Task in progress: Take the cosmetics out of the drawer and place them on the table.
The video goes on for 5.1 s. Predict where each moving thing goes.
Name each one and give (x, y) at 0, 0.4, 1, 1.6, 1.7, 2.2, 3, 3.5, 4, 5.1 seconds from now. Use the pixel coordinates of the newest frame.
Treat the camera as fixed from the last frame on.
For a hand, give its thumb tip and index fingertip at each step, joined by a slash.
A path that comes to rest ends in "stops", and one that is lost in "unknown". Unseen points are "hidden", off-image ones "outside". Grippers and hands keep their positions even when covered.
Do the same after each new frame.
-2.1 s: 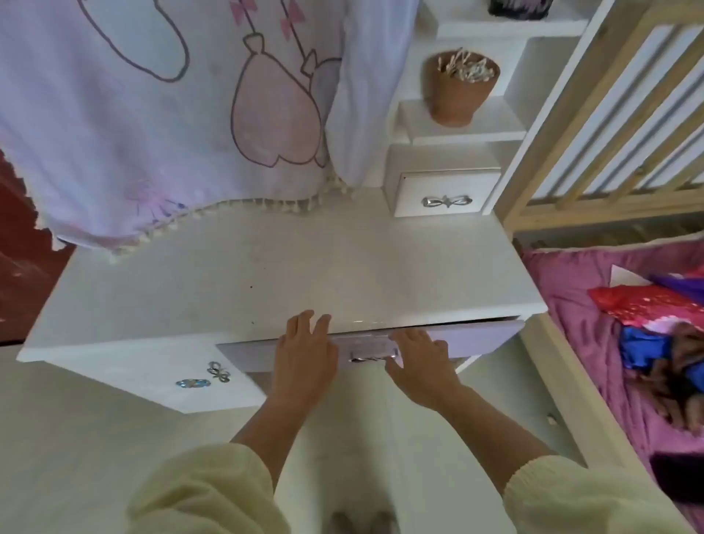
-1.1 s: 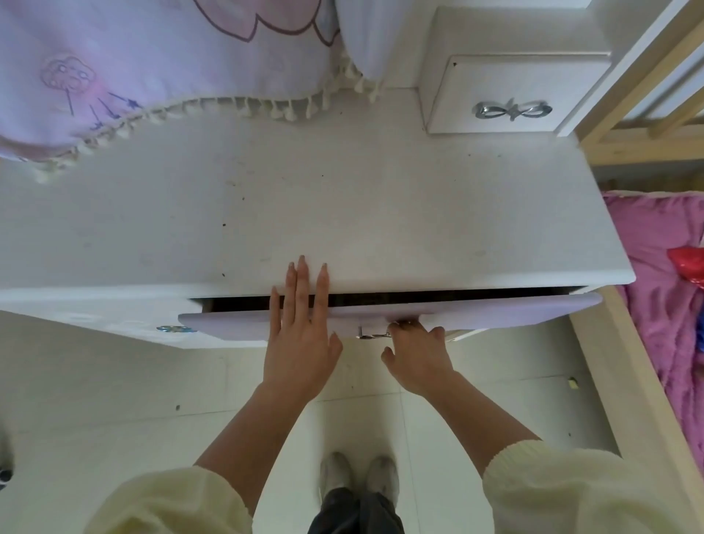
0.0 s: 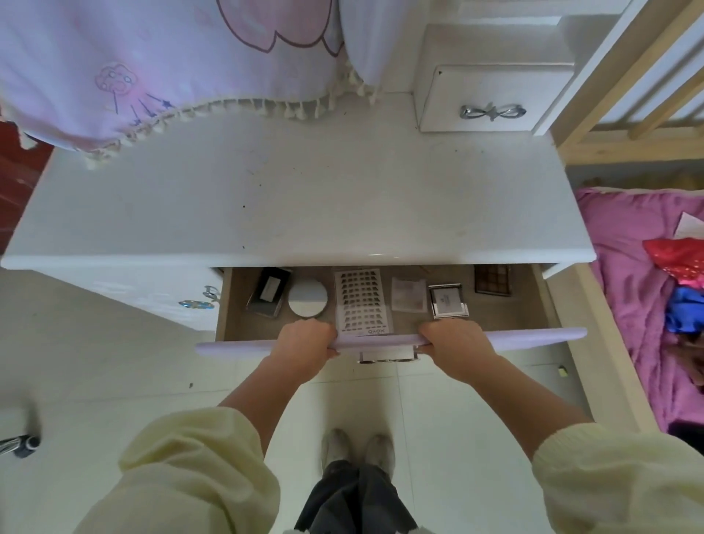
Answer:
wooden drawer with lilac front: (385, 314) (389, 333) stops
round white compact: (308, 297) (308, 297) (308, 297) (312, 320) (311, 321) (286, 324) (105, 178) (96, 131) (95, 118) (92, 111)
clear false eyelash box: (362, 302) (362, 302) (362, 302) (356, 327) (355, 328) (338, 313) (198, 186) (161, 147) (154, 131) (149, 123)
left hand: (338, 342)/(327, 338) (326, 380)/(325, 384) (315, 325)/(297, 309) (326, 329)/(300, 303) (326, 329)/(299, 304) (304, 335)/(289, 321) (106, 171)/(99, 167) (89, 120)/(87, 123) (83, 100)/(82, 103) (153, 117)/(153, 118)
right hand: (414, 337)/(424, 333) (419, 377)/(429, 372) (380, 339)/(384, 325) (342, 328)/(388, 308) (341, 329)/(388, 308) (343, 314)/(346, 297) (191, 166)/(213, 166) (162, 129)/(165, 137) (157, 110)/(176, 132) (204, 127)/(223, 123)

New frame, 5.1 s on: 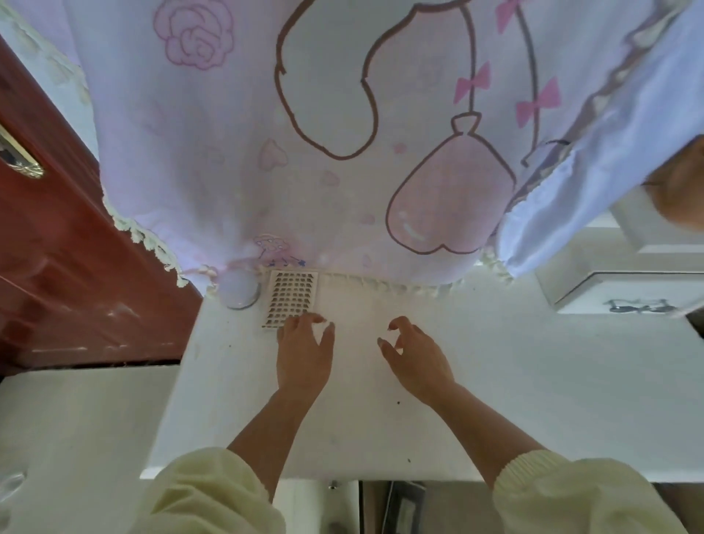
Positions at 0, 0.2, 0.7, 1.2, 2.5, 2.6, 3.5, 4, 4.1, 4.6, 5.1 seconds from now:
rectangular lilac makeup case with black underside: (404, 510) (404, 510) (407, 512) (410, 514) outside outside outside outside (491, 527) (346, 367) (346, 318)
small clear eyeshadow palette: outside outside outside outside outside outside outside outside (554, 524) (418, 366) (397, 316)
left hand: (329, 322)/(321, 317) (387, 367)/(382, 359) (478, 502)/(479, 506) (438, 523)/(395, 504) outside outside outside outside outside/(489, 531) (349, 375)/(364, 379) (344, 317)/(352, 328)
right hand: (381, 334)/(390, 322) (436, 383)/(441, 365) (534, 505)/(532, 497) outside/(570, 501) outside outside outside outside (533, 514)/(536, 510) (408, 368)/(409, 365) (397, 315)/(408, 322)

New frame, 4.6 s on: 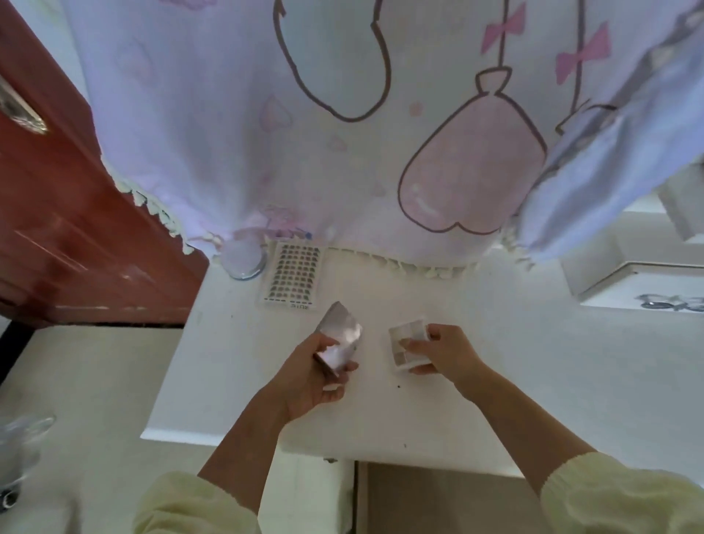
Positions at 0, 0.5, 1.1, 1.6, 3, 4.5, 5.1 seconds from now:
rectangular lilac makeup case with black underside: (337, 339) (344, 294) (354, 274) stops
small clear eyeshadow palette: (410, 344) (397, 295) (393, 279) stops
white square compact: outside outside outside outside outside outside (632, 520)
dark nine-pan eyeshadow palette: (670, 509) (670, 509) (670, 509) (670, 509) (670, 509) outside outside
left hand: (339, 347)/(355, 352) (340, 289)/(348, 301) (358, 285)/(349, 299) (362, 280)/(336, 304) outside outside/(598, 521) (647, 529)/(620, 501)
right hand: (402, 345)/(403, 342) (396, 291)/(408, 299) (391, 276)/(412, 285) (390, 270)/(414, 274) outside outside/(663, 514) outside

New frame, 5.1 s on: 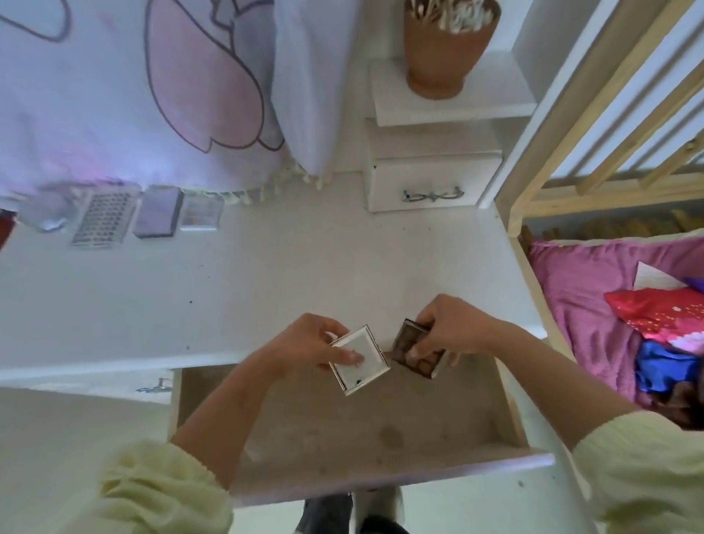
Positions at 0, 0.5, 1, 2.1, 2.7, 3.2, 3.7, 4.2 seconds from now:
white square compact: (357, 359) (254, 237) (248, 201) stops
dark nine-pan eyeshadow palette: (419, 348) (313, 231) (302, 208) (298, 200) stops
tan eyeshadow palette: hidden hidden hidden hidden hidden (389, 345) (382, 353) (383, 360)
left hand: (356, 360)/(351, 347) (255, 236)/(246, 228) (261, 224)/(249, 182) (254, 213)/(247, 192) (296, 361)/(299, 349) (316, 437)/(322, 433) stops
right hand: (413, 353)/(412, 346) (316, 238)/(320, 233) (288, 222)/(316, 204) (293, 204)/(315, 201) (344, 359)/(350, 357) (374, 359)/(390, 337) (371, 374)/(389, 339) (372, 383)/(406, 351)

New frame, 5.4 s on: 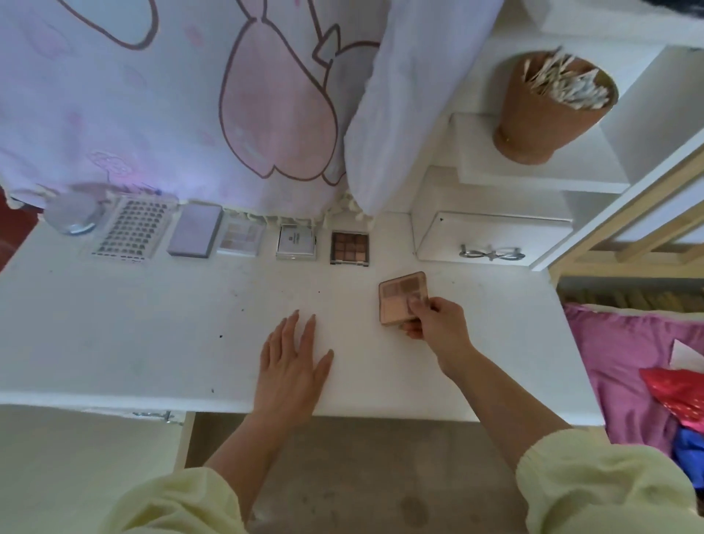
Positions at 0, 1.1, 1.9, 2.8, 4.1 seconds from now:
wooden drawer with lilac front: (380, 476) (380, 476) (364, 479) (368, 463) (372, 417)
tan eyeshadow palette: (403, 298) (396, 274) stops
left hand: (330, 352)/(311, 314) (334, 396)/(323, 355) outside (336, 511)/(333, 397) (306, 405)/(339, 357)
right hand: (414, 300)/(409, 311) (393, 403)/(399, 391) outside (429, 508)/(430, 394) (435, 406)/(426, 356)

